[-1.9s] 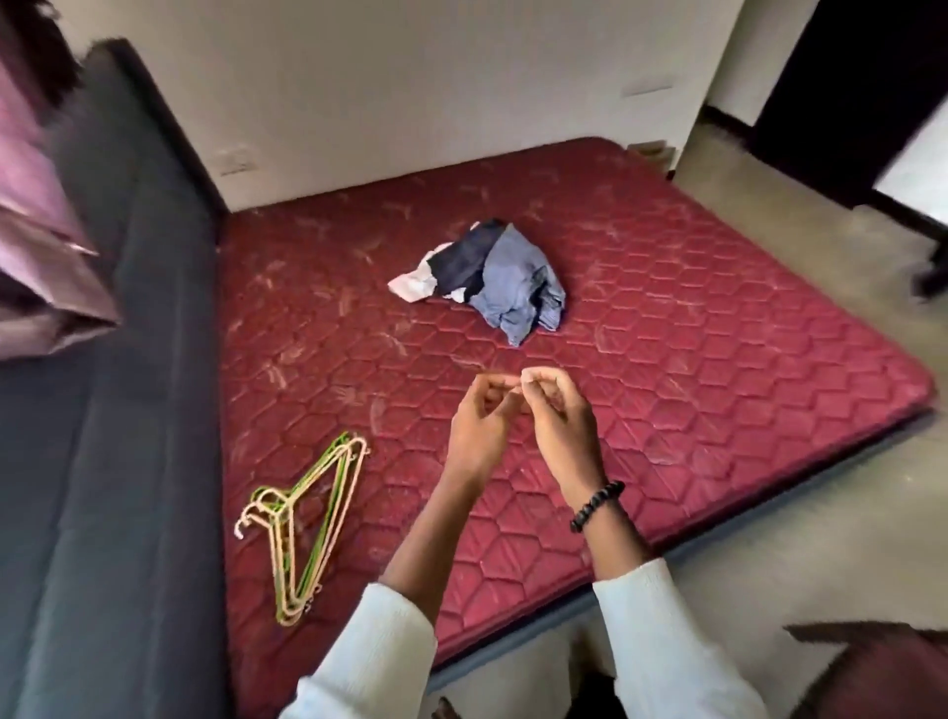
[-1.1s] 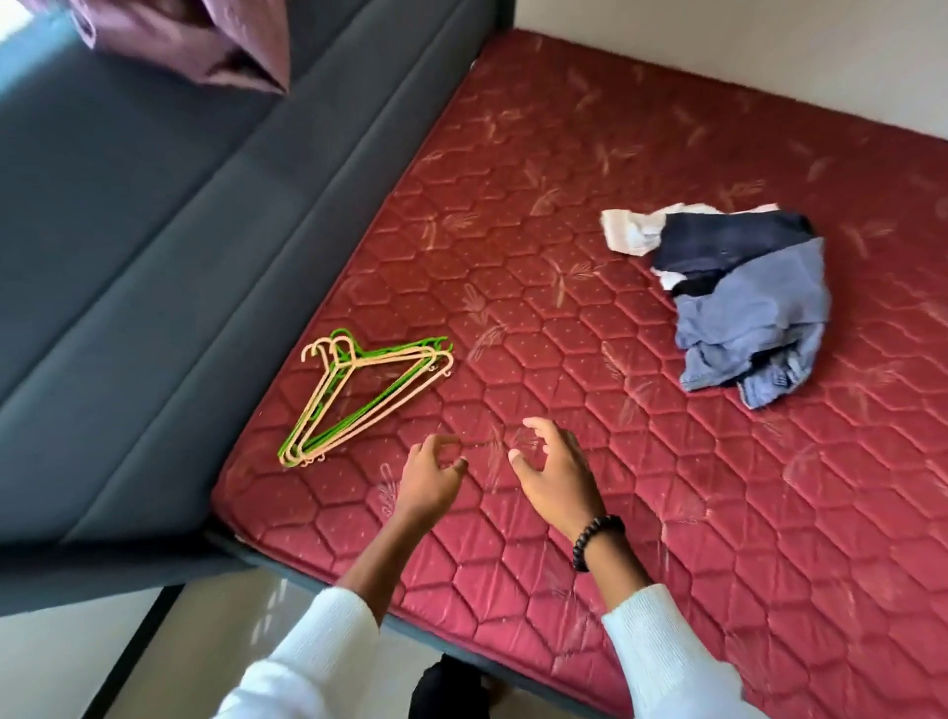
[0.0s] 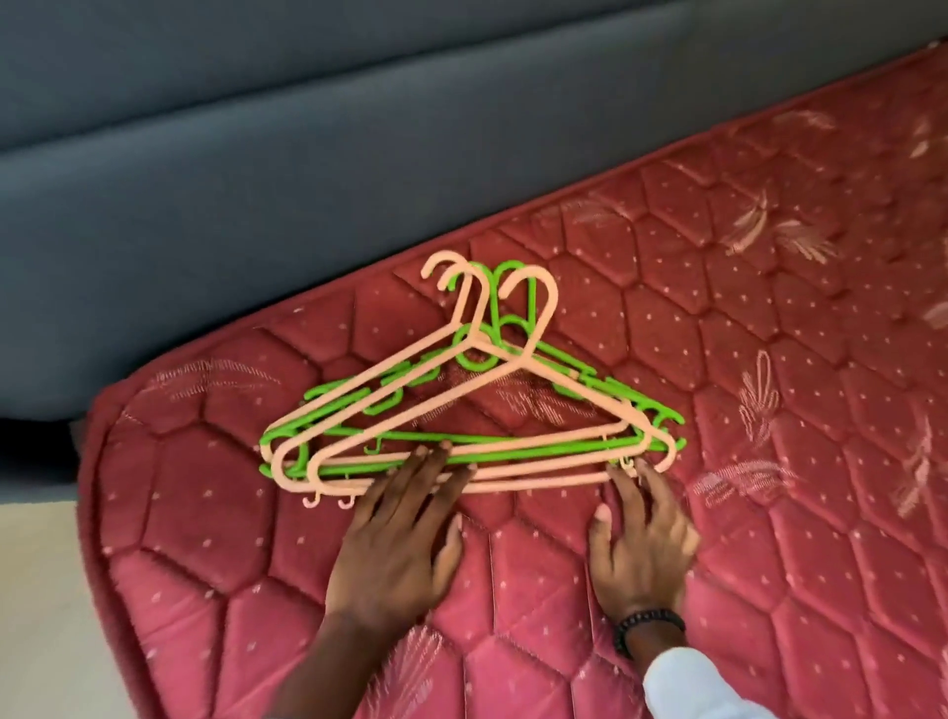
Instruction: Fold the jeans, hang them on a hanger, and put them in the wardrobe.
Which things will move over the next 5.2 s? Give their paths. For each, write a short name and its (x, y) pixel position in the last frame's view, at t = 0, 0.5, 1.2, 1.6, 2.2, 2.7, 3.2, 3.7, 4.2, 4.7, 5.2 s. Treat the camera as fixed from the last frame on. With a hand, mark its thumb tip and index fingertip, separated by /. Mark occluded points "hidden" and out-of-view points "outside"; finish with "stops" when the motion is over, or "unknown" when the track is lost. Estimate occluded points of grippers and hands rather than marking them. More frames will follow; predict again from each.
peach plastic hanger: (504, 422) (489, 431) outside (668, 682) (639, 623) outside outside stops
peach plastic hanger: (467, 408) (459, 485) outside outside (480, 451) (469, 397) stops
left hand: (454, 524)/(462, 470) (455, 549)/(432, 505) outside outside (594, 515)/(598, 502) outside outside outside outside unknown
right hand: (603, 511)/(616, 470) (597, 511)/(607, 483) outside (763, 667)/(762, 605) (765, 599)/(748, 596) (715, 653)/(698, 619) outside outside outside unknown

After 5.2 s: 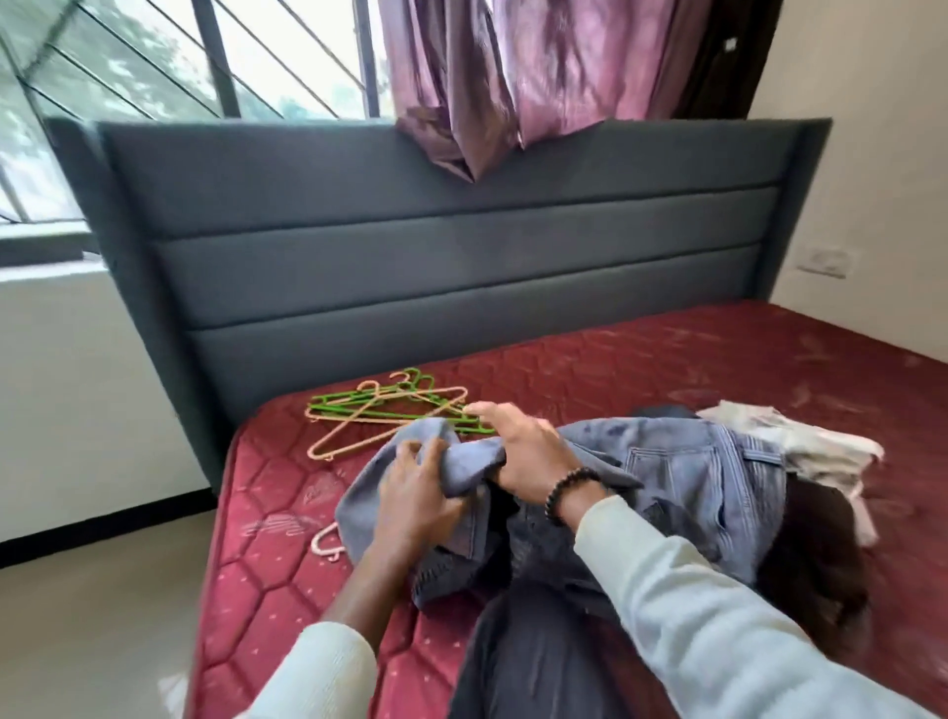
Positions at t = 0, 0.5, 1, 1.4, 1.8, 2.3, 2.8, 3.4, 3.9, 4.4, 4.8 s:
blue-grey jeans: (548, 497) (535, 500) (408, 460) (330, 515) (316, 543) (369, 504) (456, 486) (496, 488) (553, 497) (416, 501) (298, 528)
black garment: (511, 541) (499, 534) (527, 498) (461, 489) (419, 482) (546, 448) (630, 434) (745, 463) (770, 470) (685, 478) (685, 478)
navy blue garment: (664, 414) (664, 414) (664, 414) (664, 414) (664, 414) (664, 414) (748, 483) (892, 509) (888, 504) (766, 428) hidden
left hand: (484, 495)/(451, 453) (421, 453)/(420, 415) (360, 410)/(331, 414) (272, 476)/(255, 496) (247, 533)/(257, 559) (312, 459)/(311, 477) (509, 460)/(480, 461) (596, 487)/(572, 449) (663, 517)/(661, 473) (373, 481)/(369, 482) (354, 596)/(283, 541)
right hand: (494, 470)/(465, 416) (586, 466)/(581, 448) (493, 404)/(499, 372) (455, 553)/(452, 497) (376, 513)/(398, 461) (601, 438)/(602, 406) (588, 511)/(580, 460) (756, 518)/(740, 510) (737, 540)/(725, 504) (478, 439)/(512, 439) (295, 483)/(315, 473)

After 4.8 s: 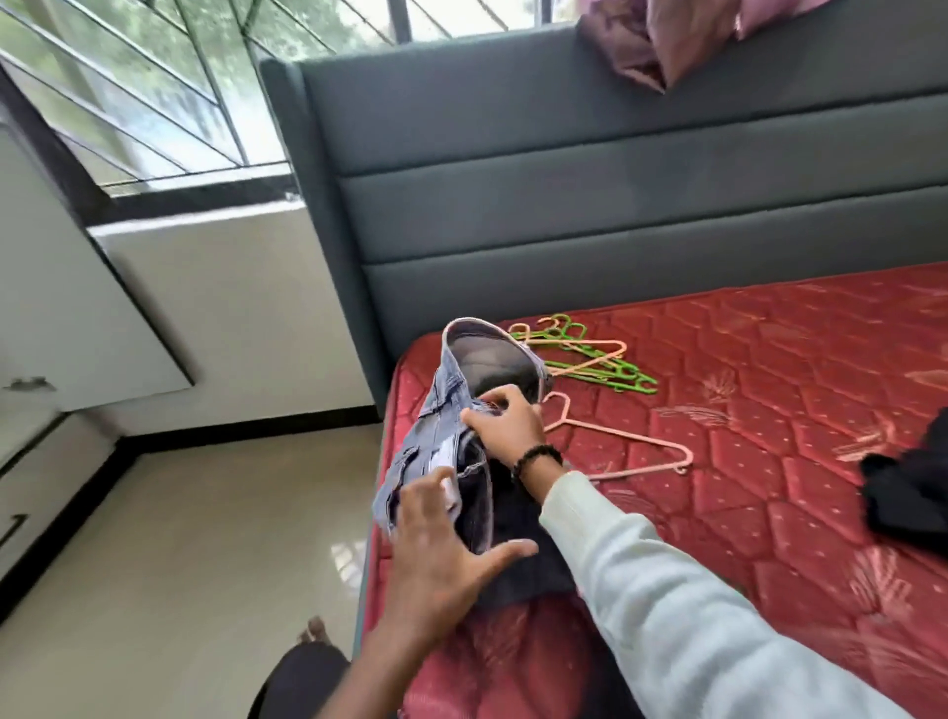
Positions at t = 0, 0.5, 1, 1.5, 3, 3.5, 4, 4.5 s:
blue-grey jeans: (462, 460) (433, 501) (374, 526) (372, 524) (360, 439) (374, 352) outside outside
left hand: (526, 540)/(454, 471) (315, 515)/(316, 471) (197, 542)/(221, 495) (217, 552)/(243, 515) (275, 273)/(262, 267) (283, 115)/(263, 24) outside outside
right hand: (462, 417)/(479, 411) (447, 429)/(443, 390) (334, 425)/(359, 394) (399, 435)/(378, 377) (275, 268)/(291, 265) outside outside unknown

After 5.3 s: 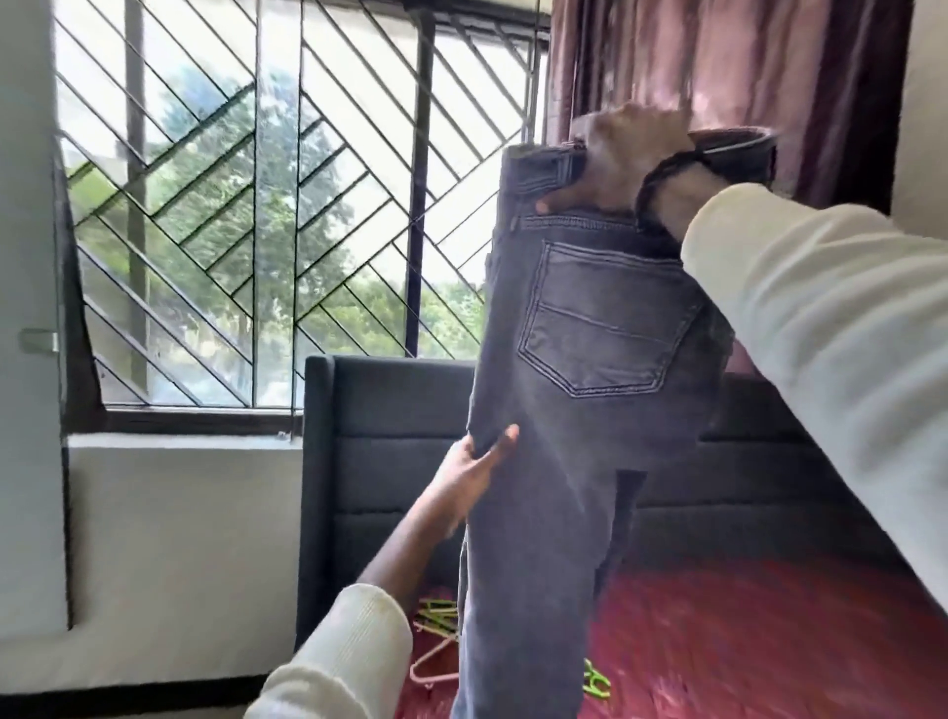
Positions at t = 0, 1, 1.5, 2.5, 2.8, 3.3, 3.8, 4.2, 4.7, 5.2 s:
blue-grey jeans: (570, 430) (549, 567) (605, 687) outside outside outside outside outside outside outside
left hand: (518, 434)/(523, 439) (497, 490)/(472, 531) (574, 609)/(557, 640) (579, 680)/(571, 703) (558, 689)/(553, 685) outside outside outside outside outside
right hand: (579, 193)/(623, 170) (639, 423)/(688, 419) (691, 582)/(735, 594) (684, 655)/(715, 648) (672, 650)/(693, 638) outside outside outside (280, 688)/(288, 687) outside

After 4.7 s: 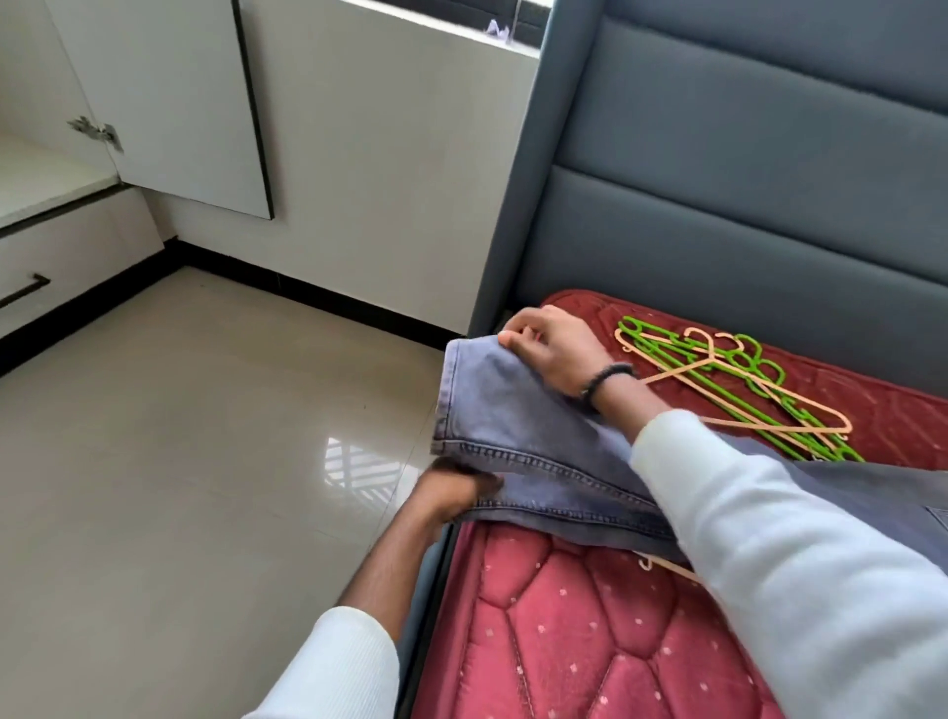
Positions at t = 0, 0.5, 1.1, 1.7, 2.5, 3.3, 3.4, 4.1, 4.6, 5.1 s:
blue-grey jeans: (652, 474) (748, 509) (767, 516) (752, 521) (749, 522) (748, 536) (800, 547) outside outside outside
left hand: (497, 483)/(495, 475) (442, 412)/(475, 454) (465, 439)/(466, 447) (459, 453)/(469, 435) (461, 427)/(439, 411) (422, 400)/(429, 387) (455, 409)/(475, 393) outside (883, 490)/(835, 460) (814, 407)/(779, 403)
right hand: (498, 338)/(504, 341) (480, 478)/(488, 477) (486, 504)/(476, 489) (548, 476)/(551, 475) (689, 476)/(719, 450) (465, 469)/(468, 396) (493, 432)/(495, 395) outside outside outside

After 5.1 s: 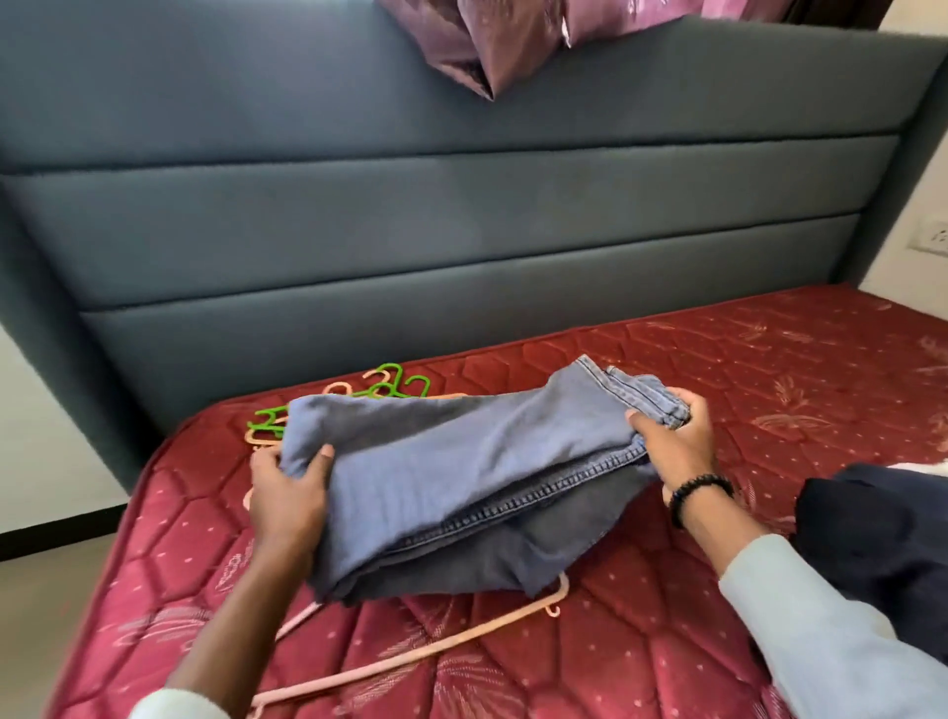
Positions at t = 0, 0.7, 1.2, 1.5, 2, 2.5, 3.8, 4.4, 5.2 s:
blue-grey jeans: (474, 482) (228, 718) outside outside outside outside outside outside (430, 613)
peach plastic hanger: (385, 637) hidden hidden hidden (533, 530) (509, 441) (263, 592) (247, 656) (305, 627)
left hand: (329, 447)/(304, 459) outside/(181, 661) outside/(243, 660) outside/(239, 672) (338, 674)/(330, 612) (477, 590)/(488, 590) (130, 625)/(120, 663) (134, 695)/(153, 709) (203, 668)/(240, 659)
right hand: (631, 417)/(663, 391) (495, 559)/(507, 561) (486, 556)/(520, 579) (508, 582)/(511, 579) (584, 516)/(571, 512) (648, 477)/(614, 472) outside outside/(252, 699) (485, 586)/(509, 588)

